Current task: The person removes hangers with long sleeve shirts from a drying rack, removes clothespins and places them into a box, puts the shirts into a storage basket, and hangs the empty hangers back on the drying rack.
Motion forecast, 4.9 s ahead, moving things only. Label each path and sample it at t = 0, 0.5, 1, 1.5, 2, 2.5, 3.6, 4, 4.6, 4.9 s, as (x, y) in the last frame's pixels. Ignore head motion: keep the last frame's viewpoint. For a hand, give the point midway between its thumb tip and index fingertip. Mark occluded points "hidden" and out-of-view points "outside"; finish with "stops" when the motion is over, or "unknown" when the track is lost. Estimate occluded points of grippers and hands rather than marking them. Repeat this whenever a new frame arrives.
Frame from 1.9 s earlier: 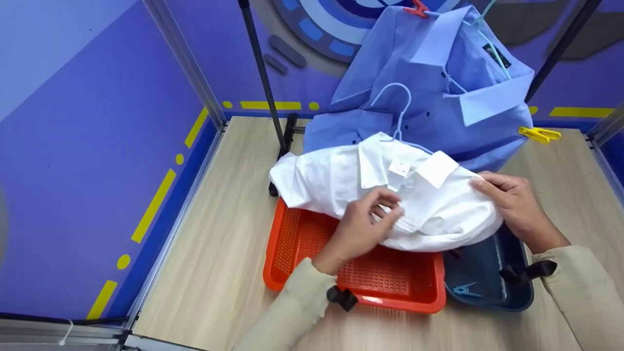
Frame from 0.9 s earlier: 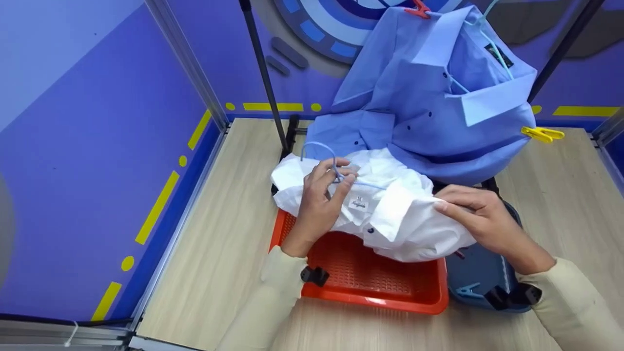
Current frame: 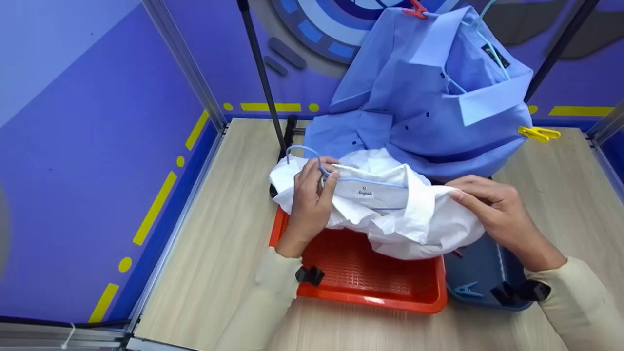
white long sleeve shirt: (385, 205) (395, 203) (394, 203) (395, 205) (386, 207) (372, 215) (370, 216) (368, 218) stops
light blue wire hanger: (339, 179) (347, 178) (346, 178) (352, 178) (357, 185) (356, 202) (363, 204) (369, 199) (385, 193) (393, 193)
left hand: (342, 178) (334, 178) (327, 178) (318, 177) (319, 178) (328, 184) (351, 196) (353, 199) (343, 208) (331, 218)
right hand: (453, 198) (470, 191) (469, 184) (463, 187) (440, 213) (418, 246) (434, 221) (455, 215) (482, 212) (493, 210)

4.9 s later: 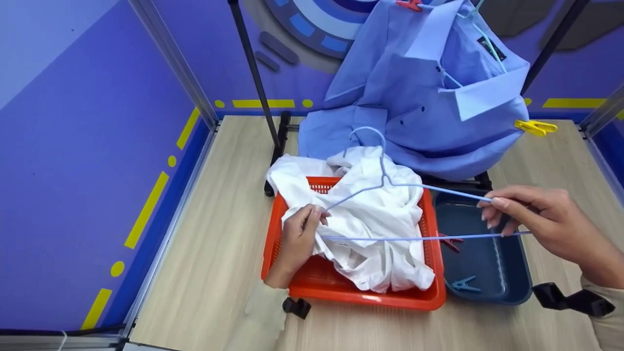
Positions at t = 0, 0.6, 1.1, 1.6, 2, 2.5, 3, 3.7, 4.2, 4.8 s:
white long sleeve shirt: (366, 219) (359, 221) (358, 221) (358, 221) (358, 222) (358, 222) (358, 222) (358, 221) (358, 221) (358, 208)
light blue wire hanger: (390, 190) (405, 175) (421, 109) (412, 63) (400, 37) (387, 33) (365, 53) stops
left hand: (328, 217) (314, 229) (323, 245) (327, 244) (326, 248) (324, 251) (327, 260) (324, 263) (333, 242) (334, 209)
right hand: (492, 206) (515, 192) (514, 159) (491, 118) (468, 84) (440, 69) (413, 89) (416, 148) (388, 241) (375, 239)

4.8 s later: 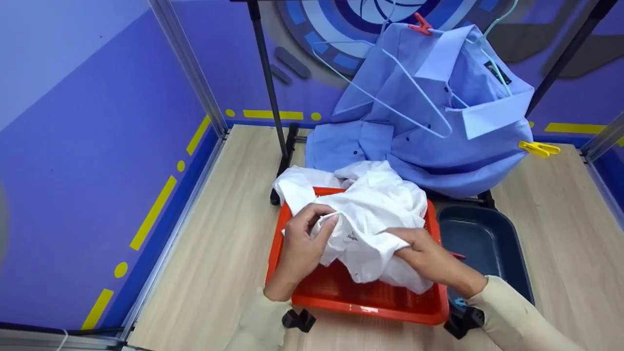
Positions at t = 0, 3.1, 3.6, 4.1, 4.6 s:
white long sleeve shirt: (366, 219) (377, 217) (378, 220) (378, 231) (378, 252)
red plastic basket: (349, 285) (351, 278) (350, 276) (348, 275) (347, 253)
left hand: (342, 219) (354, 221) (355, 223) (364, 241) (363, 261)
right hand: (381, 250) (431, 242) unknown

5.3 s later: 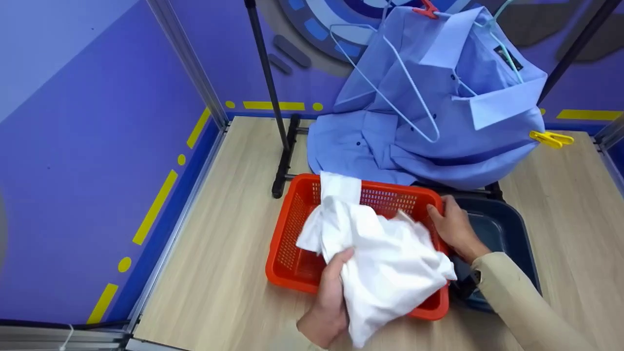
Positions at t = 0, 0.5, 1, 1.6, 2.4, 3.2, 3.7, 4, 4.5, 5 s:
white long sleeve shirt: (380, 258) (369, 239) (372, 237) (368, 243) stops
left hand: (357, 245) (325, 225) (340, 220) (355, 240) (346, 235) (310, 229) (338, 235) (358, 248) (365, 255) (373, 268)
right hand: (435, 206) (432, 208) (432, 207) (432, 208) (435, 208) (439, 204) (542, 142) (565, 112) (532, 119) (530, 121)

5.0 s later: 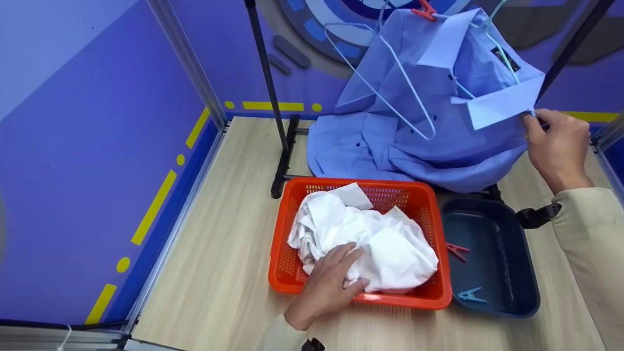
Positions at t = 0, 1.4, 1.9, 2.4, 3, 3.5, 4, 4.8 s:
blue long sleeve shirt: (439, 101) (462, 105) (458, 120) (435, 135) (420, 178) (394, 193) (379, 195) (377, 195)
teal wire hanger: (495, 43) (534, 40) (499, 64) (464, 91) (413, 156) (370, 193) (346, 221) (348, 228)
yellow clothespin: hidden (562, 151) (571, 176) (555, 191) hidden hidden hidden (481, 237)
red clothespin: (425, 11) (457, 5) (414, 25) (382, 54) (326, 145) (298, 191) (276, 218) (280, 228)
right hand: (527, 122) (567, 132) (552, 157) (533, 178) (519, 205) (489, 219) (460, 232) (455, 234)

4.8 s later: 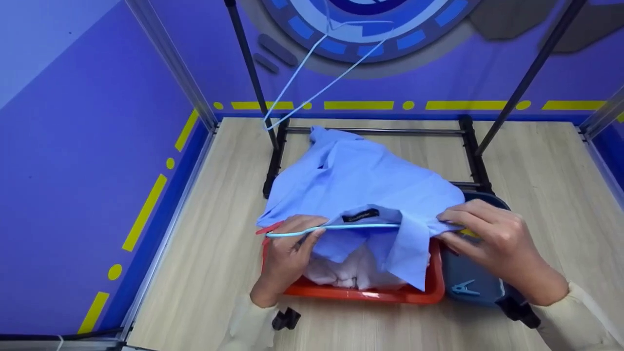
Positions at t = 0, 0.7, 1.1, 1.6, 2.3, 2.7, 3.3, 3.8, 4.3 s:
yellow clothespin: (468, 232) (463, 223) (463, 223) (470, 225) (491, 218) (488, 230) (473, 259) (467, 263) (467, 263)
right hand: (442, 230) (476, 230) (478, 231) (484, 232) (505, 226) (497, 231) (479, 260) (477, 248) (487, 212)

